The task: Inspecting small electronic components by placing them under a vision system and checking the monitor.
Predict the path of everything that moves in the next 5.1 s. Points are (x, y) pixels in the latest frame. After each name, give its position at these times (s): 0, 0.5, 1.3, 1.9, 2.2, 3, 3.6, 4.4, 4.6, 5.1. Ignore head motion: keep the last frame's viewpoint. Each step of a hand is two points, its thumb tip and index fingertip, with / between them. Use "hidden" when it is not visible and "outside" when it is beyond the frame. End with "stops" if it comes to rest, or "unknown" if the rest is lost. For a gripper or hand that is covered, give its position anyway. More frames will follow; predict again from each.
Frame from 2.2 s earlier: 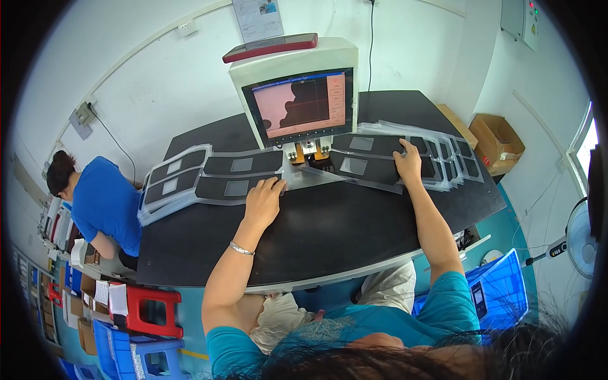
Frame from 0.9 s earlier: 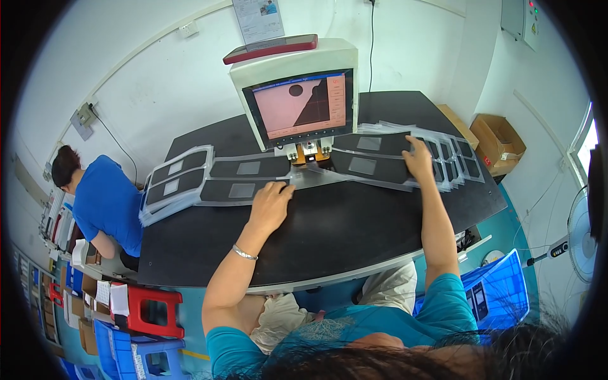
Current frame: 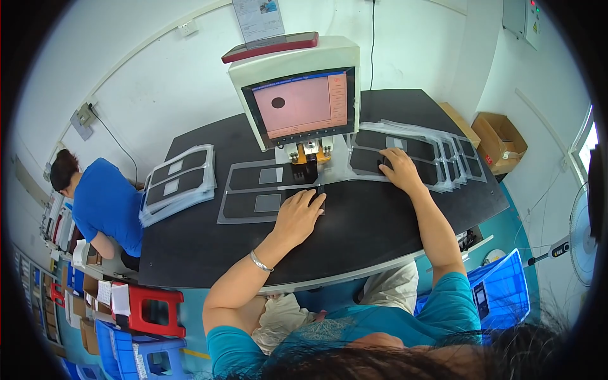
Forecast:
clear film sheet with two black panels: (269, 189) (267, 182) (268, 177) (264, 165) (264, 165) (340, 186) (358, 179) (359, 178) (358, 169) (358, 167)
clear film sheet with two black panels: (175, 178) (175, 178) (175, 178) (175, 178) (175, 178) (175, 178) (175, 178) (176, 177) (184, 175) (235, 180)
left hand: (320, 211)/(322, 195) (317, 197)/(318, 179) (298, 201)/(304, 185) (284, 185)/(299, 167) (281, 183)/(294, 166) (336, 224)/(350, 211) (207, 184)/(194, 177) (197, 177)/(194, 180) (202, 173)/(203, 174) (275, 187)/(282, 177)
right hand: (382, 167)/(382, 152) (380, 171)/(381, 157) (380, 171)/(381, 158) (380, 172)/(381, 158) (381, 170)/(381, 157) (378, 170)/(375, 155) (397, 164)/(394, 151) (396, 164)/(394, 151) (398, 158)/(398, 144) (398, 158)/(398, 143)

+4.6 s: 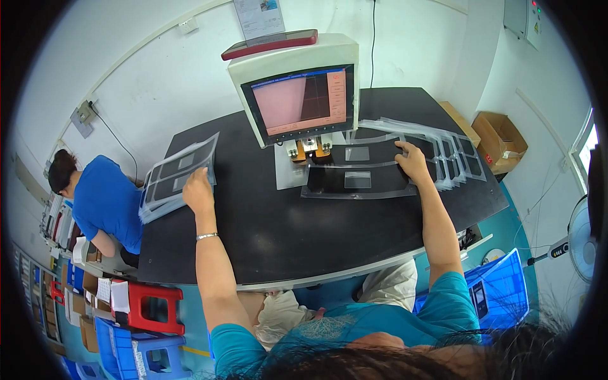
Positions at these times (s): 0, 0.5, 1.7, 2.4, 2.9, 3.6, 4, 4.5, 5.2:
clear film sheet with two black panels: (357, 166) (357, 164) (367, 153) (372, 152) (388, 151) stops
clear film sheet with two black panels: (183, 172) (234, 177) (239, 179) (247, 184) (270, 188) (267, 181) (267, 176) (266, 172) (262, 164)
left hand: (201, 170)/(202, 171) (274, 184)/(281, 174) (281, 187)/(287, 177) (292, 193)/(298, 181) (316, 206)/(324, 193) (310, 200)/(315, 186) (311, 192)/(314, 174) (294, 191)/(298, 183) (280, 179)/(292, 164)
right hand: (398, 156)/(397, 142) (397, 156)/(397, 141) (400, 149)/(403, 133) (405, 151)/(406, 131) (400, 154)/(403, 138) (382, 167)/(383, 153) stops

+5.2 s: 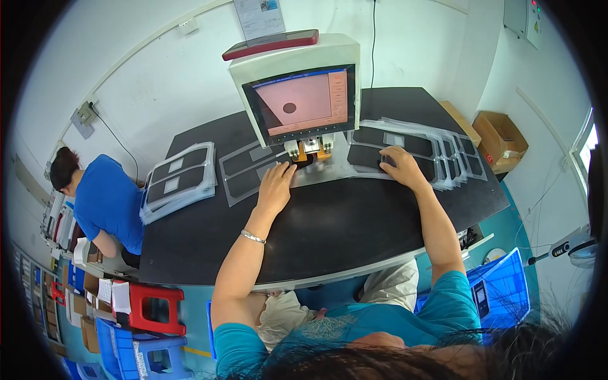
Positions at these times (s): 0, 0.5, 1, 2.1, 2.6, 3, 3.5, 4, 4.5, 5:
clear film sheet with two black panels: (263, 164) (315, 186) (359, 178) (360, 164) (358, 164) (368, 152) (368, 151) (379, 151) (388, 151) (387, 151)
clear film sheet with two black panels: (174, 175) (174, 175) (174, 175) (175, 175) (203, 172) (241, 178) (241, 179) (254, 183) (270, 187) (270, 187)
left hand: (282, 179)/(293, 164) (326, 211)/(340, 201) (226, 167)/(217, 158) (202, 174)/(196, 177) (234, 169)/(233, 166) (277, 187)/(285, 176) (280, 190)/(286, 179) (300, 198)/(304, 183) (320, 206)/(325, 191) (320, 211)/(323, 192)
right hand: (383, 165)/(382, 152) (361, 170)/(359, 166) (398, 162)/(396, 149) (399, 155)/(399, 140) (397, 155)/(398, 141) (402, 149)/(405, 133) (400, 148)/(406, 134) (414, 151)/(418, 130) (400, 156)/(404, 138) (397, 156)/(399, 140)

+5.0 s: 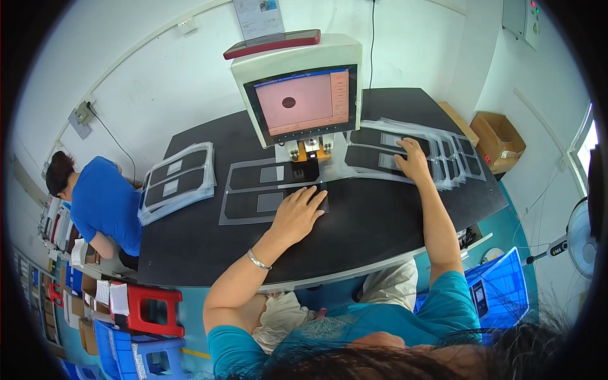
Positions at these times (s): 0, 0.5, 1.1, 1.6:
clear film sheet with two black panels: (272, 188) (267, 181) (268, 175) (263, 165)
left hand: (321, 211)/(323, 192) (311, 202)/(313, 187) (307, 194)/(312, 176) (288, 181)/(298, 170)

